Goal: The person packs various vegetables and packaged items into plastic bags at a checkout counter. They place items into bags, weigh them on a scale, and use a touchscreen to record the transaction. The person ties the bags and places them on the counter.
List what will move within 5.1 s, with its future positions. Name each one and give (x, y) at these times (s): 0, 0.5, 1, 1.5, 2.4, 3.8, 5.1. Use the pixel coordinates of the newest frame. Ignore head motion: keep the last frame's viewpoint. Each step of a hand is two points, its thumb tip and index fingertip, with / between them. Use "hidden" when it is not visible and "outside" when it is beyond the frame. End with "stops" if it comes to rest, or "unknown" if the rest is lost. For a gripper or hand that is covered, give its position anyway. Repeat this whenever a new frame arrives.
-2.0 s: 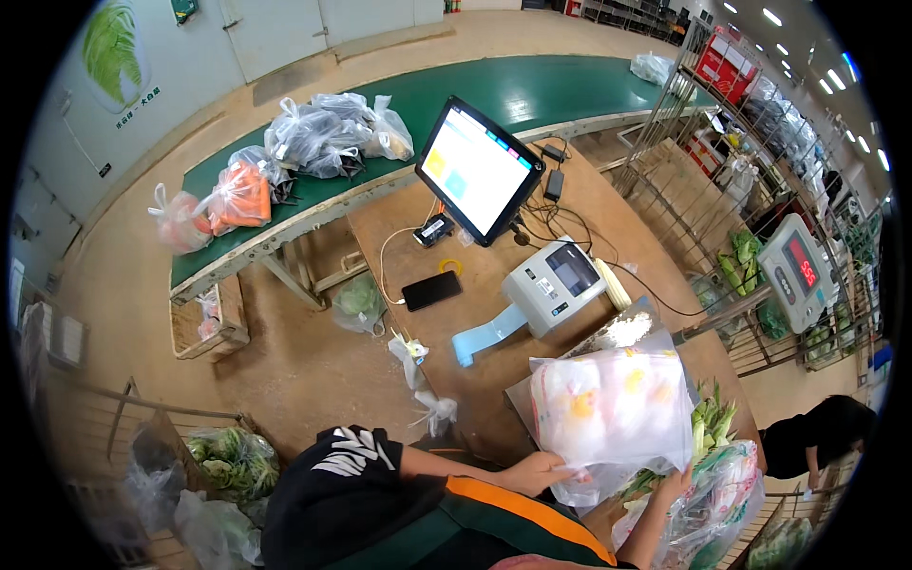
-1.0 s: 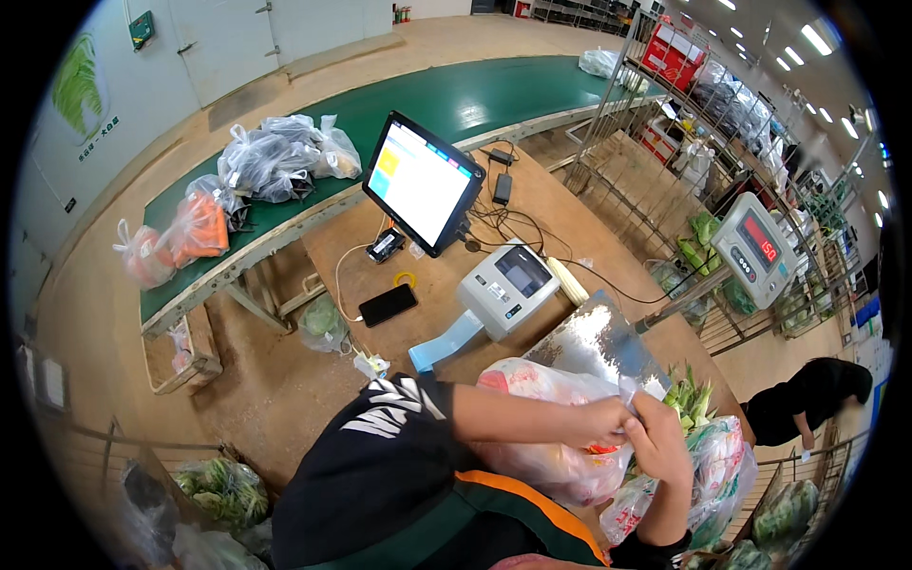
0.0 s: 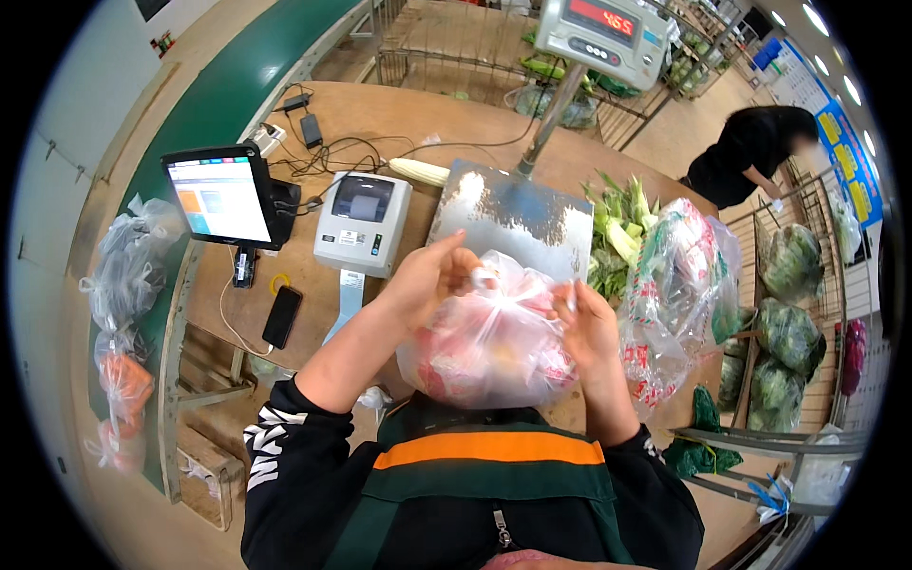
large plastic bag of wrapped cabbages: (489, 342) (494, 341) (493, 339) (498, 337) (499, 339) (464, 326) (503, 331)
white printed label: hidden hidden hidden hidden hidden (369, 285) (402, 335)
left hand: (464, 236)/(483, 277) (485, 231)/(480, 250) (476, 280)/(470, 268) (458, 277)/(453, 270) (451, 263)/(436, 275) (363, 296)/(365, 292) (337, 391)/(337, 375)
right hand: (575, 280)/(556, 289) (531, 318)/(520, 312) (505, 291)/(506, 288) (521, 339)/(538, 338) (550, 295)/(541, 301) (358, 319)/(352, 294) (538, 308)/(549, 316)

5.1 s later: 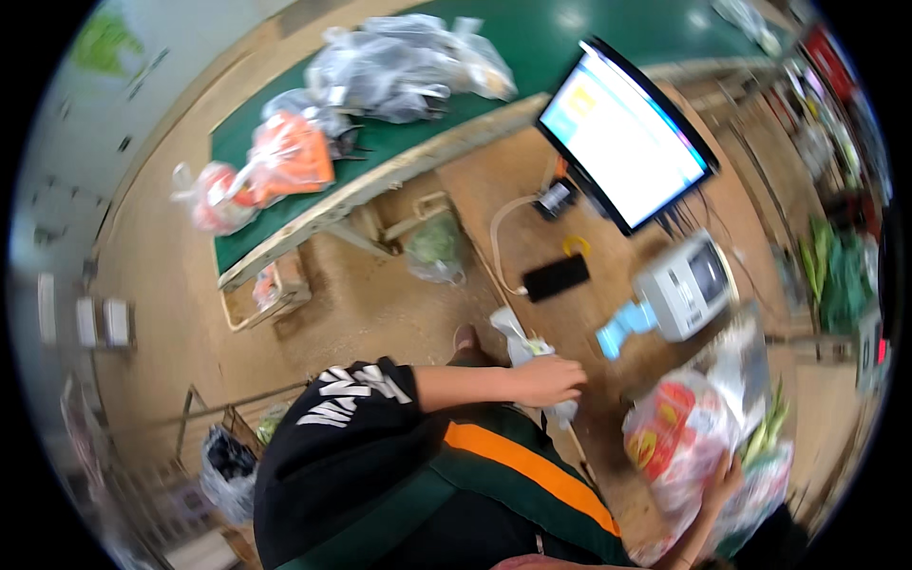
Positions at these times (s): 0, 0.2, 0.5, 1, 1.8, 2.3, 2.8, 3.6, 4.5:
large plastic bag of wrapped cabbages: (681, 439) (657, 444) (555, 341) (231, 115) (234, 130) stops
white printed label: (654, 397) (659, 413) (540, 281) (210, 86) hidden hidden hidden hidden hidden
translucent plastic bag: hidden hidden hidden hidden hidden hidden (489, 347) (501, 372) (572, 365)
left hand: (571, 395)/(579, 380) (463, 337)/(464, 333) (406, 290)/(412, 296) (274, 233)/(259, 231) (274, 245)/(257, 241) (347, 248)/(355, 240) (464, 266)/(471, 265) (575, 157)/(596, 141) (611, 257)/(618, 248)
right hand: (728, 452)/(722, 460) (690, 451)/(704, 455) (587, 323)/(626, 329) (231, 77)/(241, 82) (288, 134)/(293, 133) (498, 383)/(510, 393) (500, 356)/(500, 352) (482, 384)/(498, 399) (566, 378)/(571, 389)

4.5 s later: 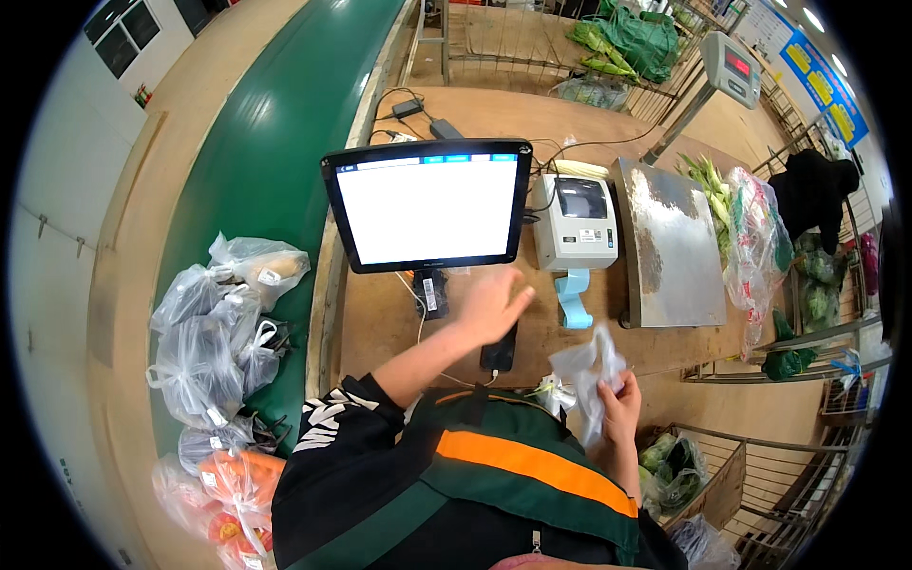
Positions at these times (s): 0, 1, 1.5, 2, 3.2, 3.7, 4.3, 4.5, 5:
translucent plastic bag: (587, 373) (578, 365) (699, 407) (770, 325) (655, 304) (652, 293) (676, 274) (729, 260) (701, 255)
cabbage in red and white wrapper: hidden hidden hidden hidden (738, 219) (753, 220) (785, 255) (770, 294) (693, 244)
left hand: (528, 296)/(521, 281) (612, 398)/(610, 392) (680, 369)/(676, 370) (735, 288)/(744, 279) (665, 325)/(643, 322) (656, 316)/(641, 312) (665, 308)/(658, 287) (720, 275)/(723, 251) (708, 289)/(703, 271)
right hand: (595, 384)/(605, 385) (600, 404)/(610, 403) (734, 425)/(730, 433) (791, 351)/(802, 337) (736, 226)/(743, 215) (751, 233)/(762, 212) (793, 255)/(776, 235) (776, 287)/(754, 267) (688, 246)/(702, 223)

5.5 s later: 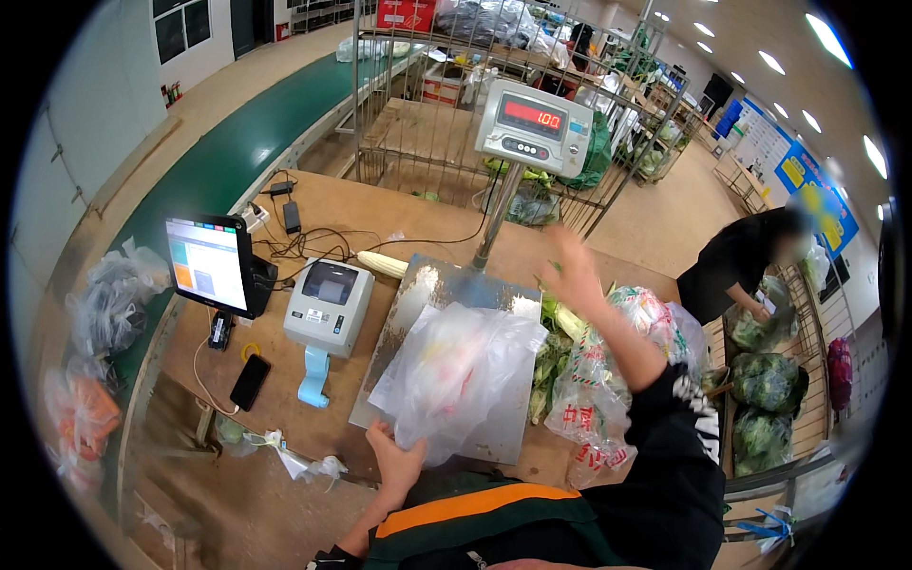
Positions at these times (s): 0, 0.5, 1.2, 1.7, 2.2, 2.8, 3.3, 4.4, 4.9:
translucent plastic bag: (456, 373) (455, 387) (470, 356) (473, 388) (460, 395) (484, 394) (462, 397) (463, 395) (433, 380)
cabbage in red and white wrapper: (449, 365) (449, 365) (460, 374) (471, 403) (444, 415) (477, 403) (453, 400) (451, 398) (428, 378)
left hand: (426, 440)/(379, 418) (430, 451)/(428, 450) (411, 350)/(430, 353) (498, 378)/(493, 348) (502, 393)/(506, 387) (478, 373)/(475, 372) (422, 391)/(422, 395) (468, 394)/(468, 393) (325, 381)/(328, 378)
right hand: (540, 265)/(551, 241) (537, 221)/(558, 181) (578, 274)/(559, 276) (510, 373)/(515, 356) (482, 385)/(492, 378) (494, 374)/(483, 355) (524, 380)/(521, 376) (488, 387)/(478, 383) (350, 367)/(348, 349)

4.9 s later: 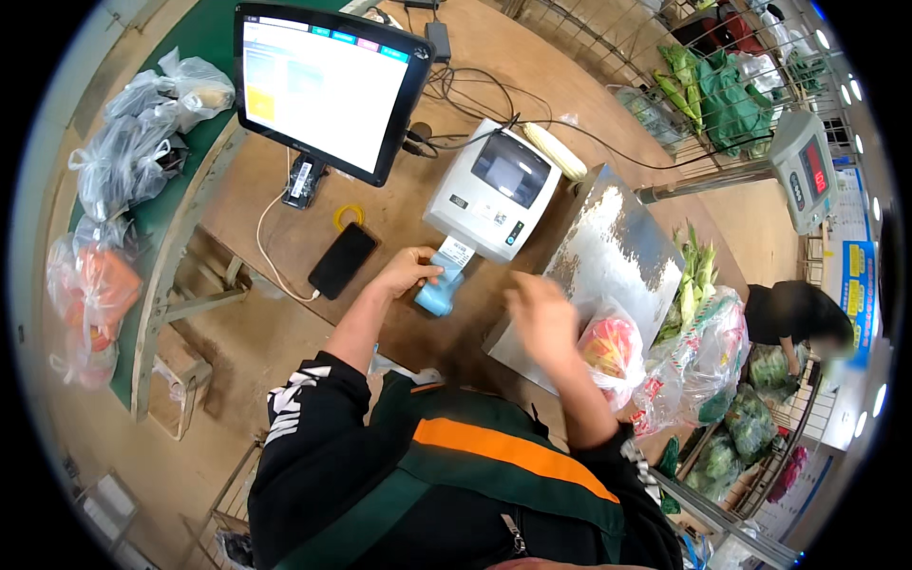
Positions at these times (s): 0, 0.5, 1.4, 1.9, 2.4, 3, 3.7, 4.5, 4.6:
translucent plastic bag: (613, 356) (613, 356) (429, 429) (75, 240) (83, 204) (85, 212) (86, 281) hidden hidden
cabbage in red and white wrapper: (610, 353) (610, 353) (429, 418) (78, 238) (82, 205) (85, 213) (85, 282) hidden hidden
white printed label: (456, 252) (445, 292) (410, 424) hidden hidden hidden hidden hidden hidden
translucent plastic bag: hidden hidden hidden hidden hidden hidden (348, 420) (520, 517) (565, 512)
left hand: (443, 274)/(444, 268) (439, 264)/(432, 246) (401, 444)/(407, 419) (56, 230)/(69, 238) (74, 189)/(80, 191) (81, 230)/(78, 221) (336, 442)/(354, 407) (525, 516)/(522, 509) (560, 529)/(562, 518)
right hand: (516, 296)/(521, 274) (528, 255)/(528, 252) (420, 440)/(419, 434) (251, 379)/(254, 373) (334, 402)/(344, 402) (365, 292)/(371, 297) (344, 449)/(358, 448) (533, 534)/(555, 541) (554, 540)/(576, 540)

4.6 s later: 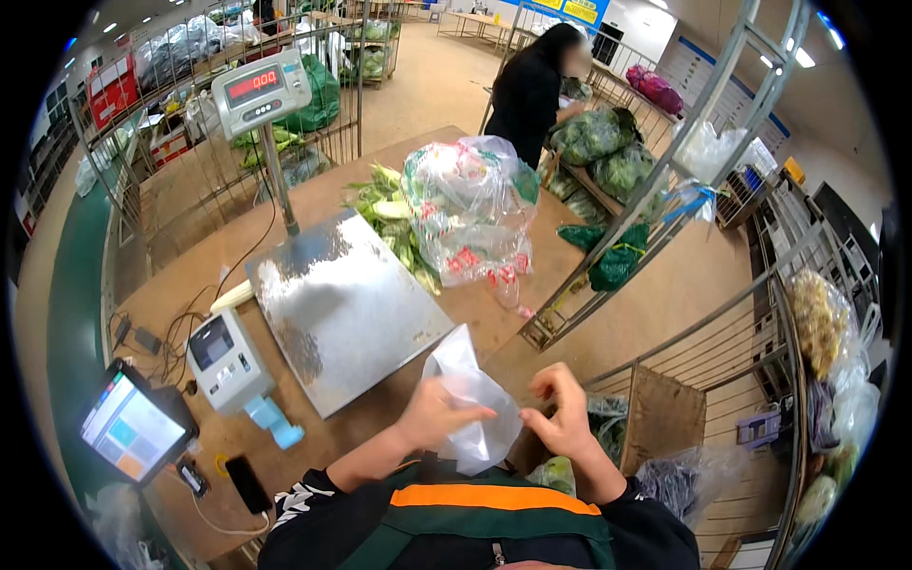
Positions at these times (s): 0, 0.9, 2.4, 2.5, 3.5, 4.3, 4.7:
translucent plastic bag: (473, 402) (385, 317) (366, 295) (382, 296) (334, 313) (312, 329) (318, 323)
cabbage in red and white wrapper: hidden hidden (436, 268) (398, 300) (324, 279) stops
cabbage in red and white wrapper: hidden hidden hidden hidden (443, 178) (459, 183) (476, 170)
left hand: (492, 411)/(487, 404) (305, 323)/(299, 315) (360, 341)/(340, 333) (383, 334)/(367, 328) (331, 361)/(298, 371) (326, 389)/(301, 395) (334, 389)/(315, 393)
right hand: (508, 420)/(528, 391) (444, 225)/(433, 216) (437, 285)/(407, 301) (387, 321)/(367, 307) (444, 188)/(450, 183) (439, 184)/(443, 176) (479, 158)/(486, 160)

